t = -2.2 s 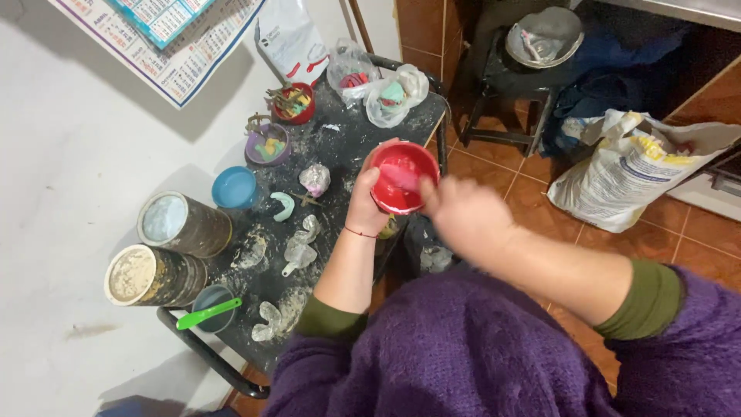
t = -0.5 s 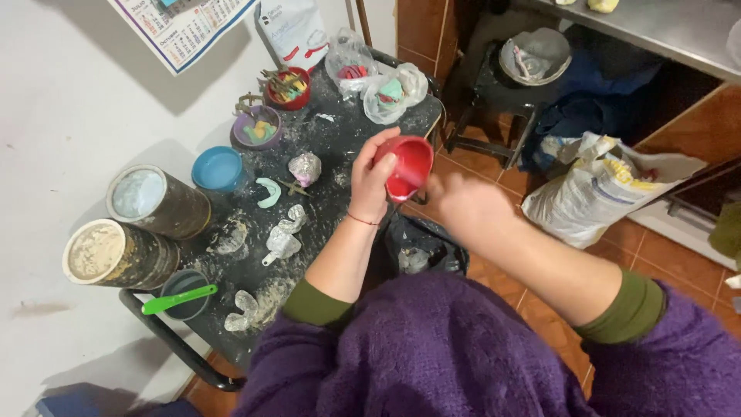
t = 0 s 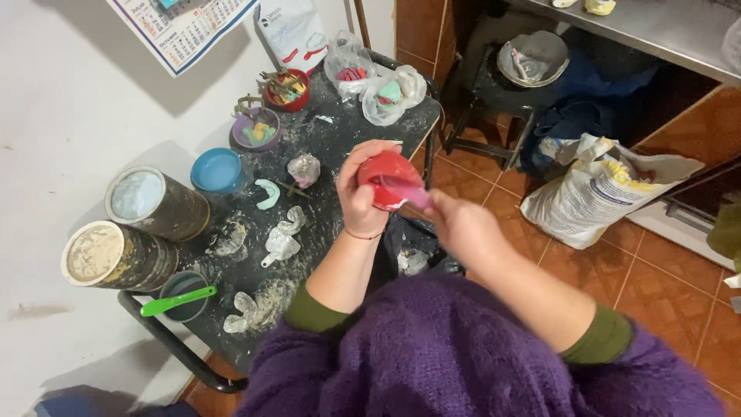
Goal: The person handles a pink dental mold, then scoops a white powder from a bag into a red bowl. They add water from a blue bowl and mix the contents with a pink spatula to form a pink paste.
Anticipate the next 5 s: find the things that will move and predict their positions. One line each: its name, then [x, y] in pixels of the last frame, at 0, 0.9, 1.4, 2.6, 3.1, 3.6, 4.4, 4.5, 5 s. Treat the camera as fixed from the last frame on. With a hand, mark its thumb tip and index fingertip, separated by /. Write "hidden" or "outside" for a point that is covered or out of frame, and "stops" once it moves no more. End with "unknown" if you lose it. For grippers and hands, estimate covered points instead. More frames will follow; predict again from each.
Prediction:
red mixing bowl: [388, 180] [384, 181] [392, 175] [380, 177] [396, 183] [400, 184] [355, 222] [354, 226] [347, 231]
pink spatula: [415, 195] [434, 194] [437, 189] [397, 228] [413, 196] [440, 177] [447, 218] [438, 229] [429, 218]
left hand: [369, 186]/[381, 150] [370, 187]/[364, 144] [357, 171]/[371, 147] [362, 195]/[359, 147] [363, 167]/[382, 154] [408, 188]/[397, 155] [321, 218]/[337, 204] [319, 231]/[340, 209] [313, 233]/[328, 217]
right hand: [428, 213]/[432, 202] [455, 211]/[451, 189] [455, 214]/[443, 191] [419, 248]/[401, 238] [456, 212]/[433, 186] [462, 195]/[453, 171] [467, 231]/[460, 220] [466, 244]/[453, 234] [453, 234]/[443, 224]

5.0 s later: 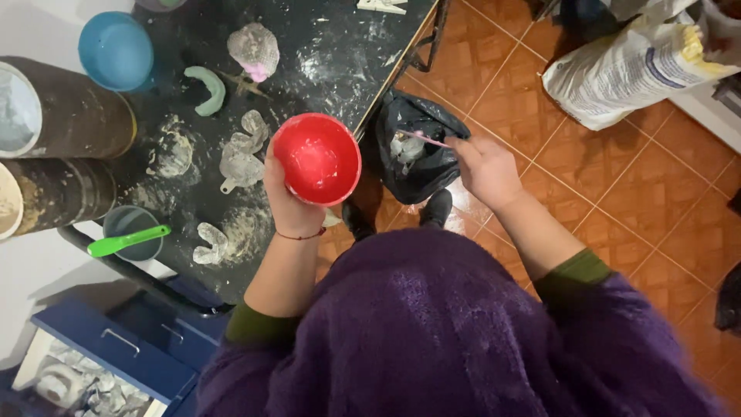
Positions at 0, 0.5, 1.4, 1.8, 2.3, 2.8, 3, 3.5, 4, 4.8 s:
red mixing bowl: [316, 159] [331, 159] [299, 121] [284, 114] stops
pink spatula: [431, 140] [426, 135] [321, 68] [338, 63] [333, 54] stops
metal dental impression tray: [240, 166] [240, 166] [240, 166] [240, 166] [240, 166] [240, 166] [240, 166] [240, 166] [222, 163] hidden
left hand: [267, 160]/[290, 128] [294, 155]/[315, 123] [301, 149]/[287, 129] [279, 170]/[275, 158] [209, 156]/[226, 161] [201, 135]/[187, 130] [176, 130]/[129, 109] [207, 143]/[161, 115] [213, 164]/[205, 153] outside
right hand: [458, 155]/[448, 143] [437, 157]/[431, 159] [355, 67]/[334, 58] [383, 72]/[369, 63] [441, 91]/[454, 96] [483, 112]/[488, 125] [483, 119]/[496, 92] [461, 124]/[472, 91] [452, 115]/[460, 80] [487, 107]/[496, 111]

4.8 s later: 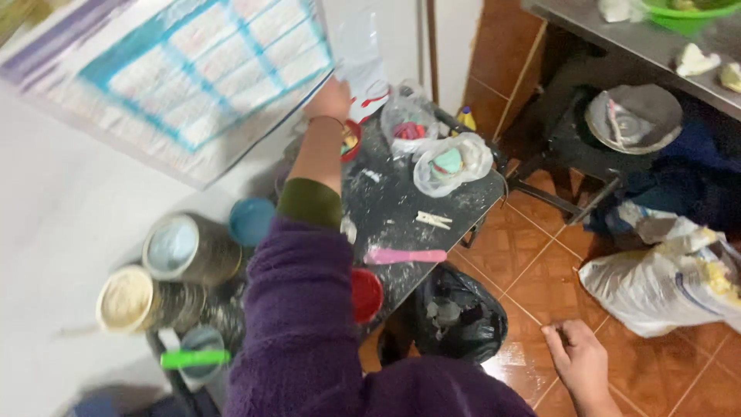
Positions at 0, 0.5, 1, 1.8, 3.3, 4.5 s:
white and red powder bag: [359, 64] [378, 62] [492, 112] [423, 275] [410, 278] [408, 277]
left hand: [346, 81]/[335, 68] [363, 27]/[352, 19] [450, 101]/[441, 90] [341, 291]/[332, 265] [366, 350]/[345, 299] [365, 355]/[345, 301]
right hand: [547, 327]/[555, 331] [544, 332]/[549, 333] [504, 304]/[491, 307] [453, 311]/[452, 279] [438, 313]/[438, 281] [441, 313]/[442, 283]

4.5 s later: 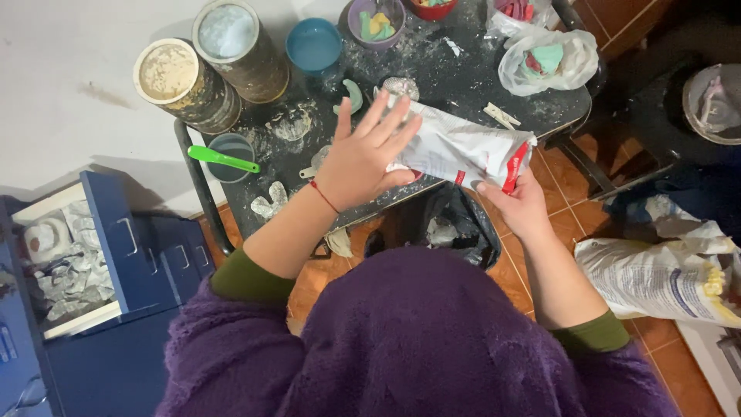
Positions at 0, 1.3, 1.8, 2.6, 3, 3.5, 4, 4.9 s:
left hand: [415, 179]/[416, 118] [417, 173]/[415, 110] [417, 169]/[415, 109] [409, 169]/[418, 111] [413, 158]/[419, 96] [416, 163]/[420, 99] [417, 167]/[422, 94] [424, 170]/[426, 92]

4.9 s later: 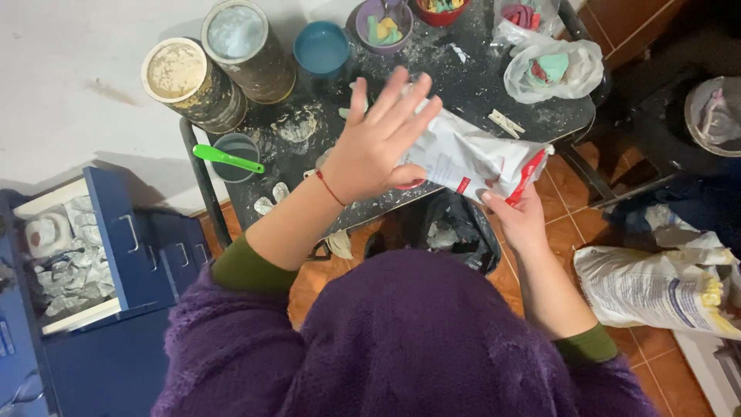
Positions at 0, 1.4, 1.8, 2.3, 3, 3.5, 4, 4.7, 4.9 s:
red mixing bowl: [408, 181] [408, 181] [408, 181] [408, 181] [404, 175] [366, 193] [304, 199] [310, 187] [341, 197]
white and red powder bag: [472, 156] [590, 114] outside outside hidden hidden outside stops
blue bowl: [322, 47] [322, 47] [322, 47] [322, 47] [322, 47] [322, 47] [322, 47] [326, 46] [345, 58]
left hand: [429, 177]/[433, 101] [603, 64]/[588, 55] outside outside [369, 162]/[368, 141] [339, 195]/[352, 180] [270, 207]/[281, 189] [276, 191]/[290, 178] [307, 190]/[323, 184]
right hand: [487, 197]/[496, 176] [543, 183]/[515, 161] [602, 238]/[602, 230] [600, 269]/[602, 267] [431, 173]/[423, 178] [397, 171]/[387, 181] [332, 87]/[334, 58] [335, 82]/[345, 72] [356, 98]/[369, 86]

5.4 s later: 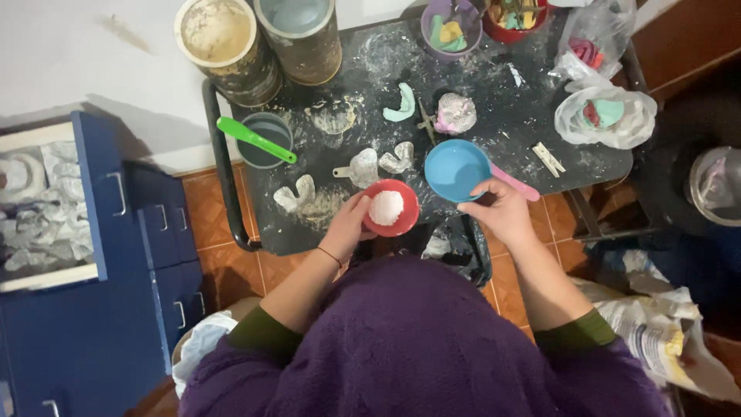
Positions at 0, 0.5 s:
red mixing bowl: [389, 207] [378, 172]
blue bowl: [457, 170] [446, 151]
left hand: [366, 198]/[375, 192] [324, 265]/[312, 245]
right hand: [461, 208]/[473, 198] [451, 189]/[457, 165]

